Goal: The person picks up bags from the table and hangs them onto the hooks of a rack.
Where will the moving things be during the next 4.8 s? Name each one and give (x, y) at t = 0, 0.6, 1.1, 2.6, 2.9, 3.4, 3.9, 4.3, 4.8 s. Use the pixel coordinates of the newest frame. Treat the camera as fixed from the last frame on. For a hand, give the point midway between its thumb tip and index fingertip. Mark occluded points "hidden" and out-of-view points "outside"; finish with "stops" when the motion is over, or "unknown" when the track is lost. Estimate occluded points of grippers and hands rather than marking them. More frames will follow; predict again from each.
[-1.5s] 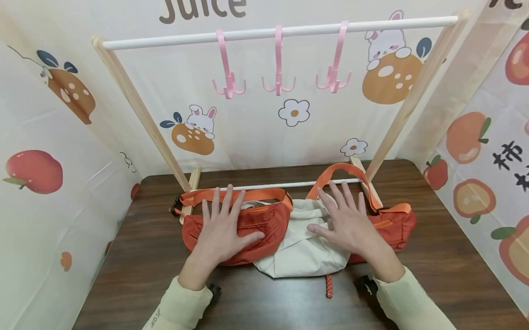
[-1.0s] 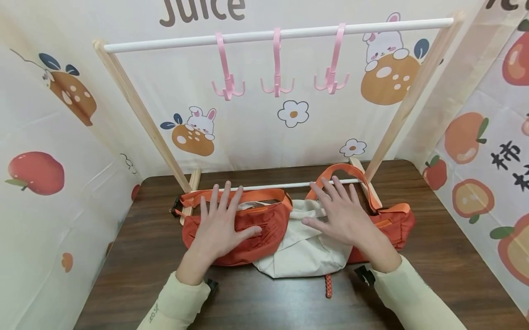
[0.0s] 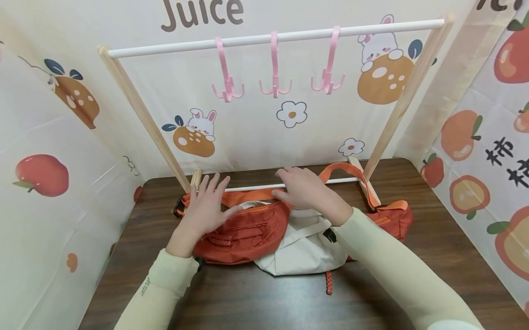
left hand: (234, 192) (230, 192) (229, 197) (221, 185) (222, 173) (223, 159) (224, 151) (220, 142) (208, 133)
right hand: (275, 185) (272, 189) (271, 192) (277, 174) (281, 172) (277, 171) (251, 162) (245, 162) (249, 151)

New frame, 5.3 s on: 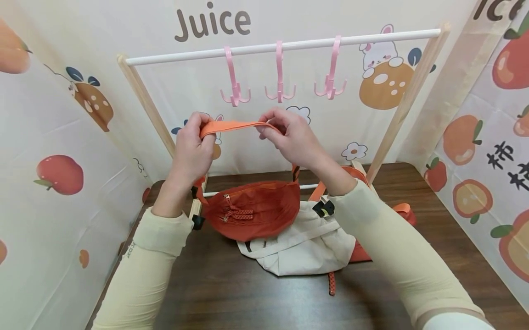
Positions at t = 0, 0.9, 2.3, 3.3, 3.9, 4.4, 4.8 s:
rust-red waist bag with orange strap: (250, 209) (247, 188) (247, 179) stops
left hand: (211, 126) (210, 100) (212, 93) (212, 103) (212, 123) (215, 133) (218, 135)
right hand: (258, 127) (259, 85) (251, 77) (255, 90) (262, 112) (266, 126) (268, 129)

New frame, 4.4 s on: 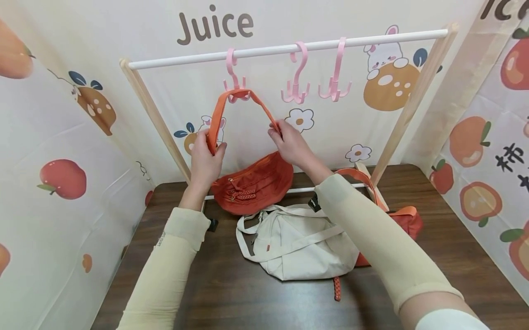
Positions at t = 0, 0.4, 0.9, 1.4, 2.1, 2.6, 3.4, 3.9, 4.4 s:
left hand: (218, 136) (221, 138) (219, 140) (217, 144) (223, 161) (249, 178) (274, 198) (285, 210) (293, 217)
right hand: (269, 129) (271, 132) (278, 134) (286, 144) (290, 170) (298, 213) (301, 224) (297, 214) (295, 210)

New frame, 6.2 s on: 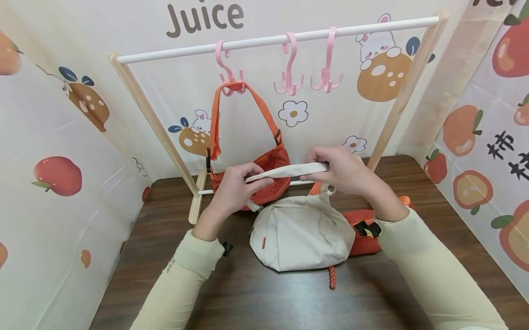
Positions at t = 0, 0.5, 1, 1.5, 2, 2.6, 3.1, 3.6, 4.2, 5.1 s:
cream canvas bag: (301, 235) (300, 237) (300, 240) (300, 241) (300, 242) (300, 242) (300, 243) (296, 237) (285, 219) (286, 216)
left hand: (268, 182) (261, 166) (266, 151) (270, 148) (273, 153) (270, 144) (259, 118) (251, 90) (252, 66) (266, 66)
right hand: (309, 176) (304, 161) (292, 149) (278, 145) (282, 142) (280, 139) (285, 114) (286, 91) (291, 66) (304, 74)

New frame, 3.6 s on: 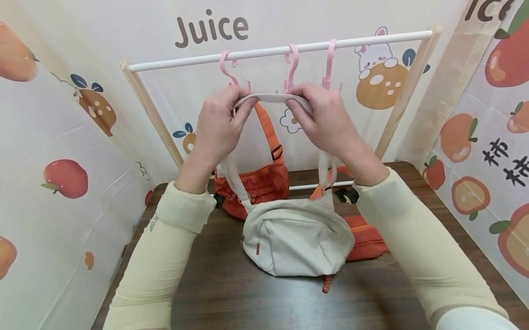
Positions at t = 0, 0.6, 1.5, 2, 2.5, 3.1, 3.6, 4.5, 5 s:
cream canvas bag: (298, 238) (287, 221) stops
left hand: (255, 97) (256, 75) (269, 75) (271, 79) (271, 90) (270, 110) (262, 128) (256, 135) (254, 144)
right hand: (288, 98) (293, 75) (305, 82) (306, 85) (304, 93) (300, 102) (299, 121) (302, 127) (315, 133)

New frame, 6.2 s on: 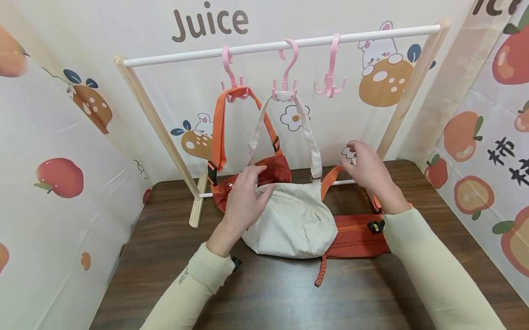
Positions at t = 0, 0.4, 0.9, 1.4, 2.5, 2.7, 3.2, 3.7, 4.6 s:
cream canvas bag: (288, 220) (288, 220) (288, 220) (289, 221) (293, 213) (295, 212) (296, 214) (293, 220) (293, 220)
rust-red waist bag with orange zipper and strap: (360, 237) (360, 237) (361, 237) (361, 236) (380, 245) (383, 245) (391, 237) (389, 213) (353, 234)
left hand: (271, 177) (278, 186) (280, 191) (284, 192) (299, 195) (300, 195) (301, 194) (303, 187) (337, 134)
right hand: (346, 152) (342, 161) (335, 173) (342, 172) (388, 139) (397, 132) (427, 109) (449, 85) (374, 91)

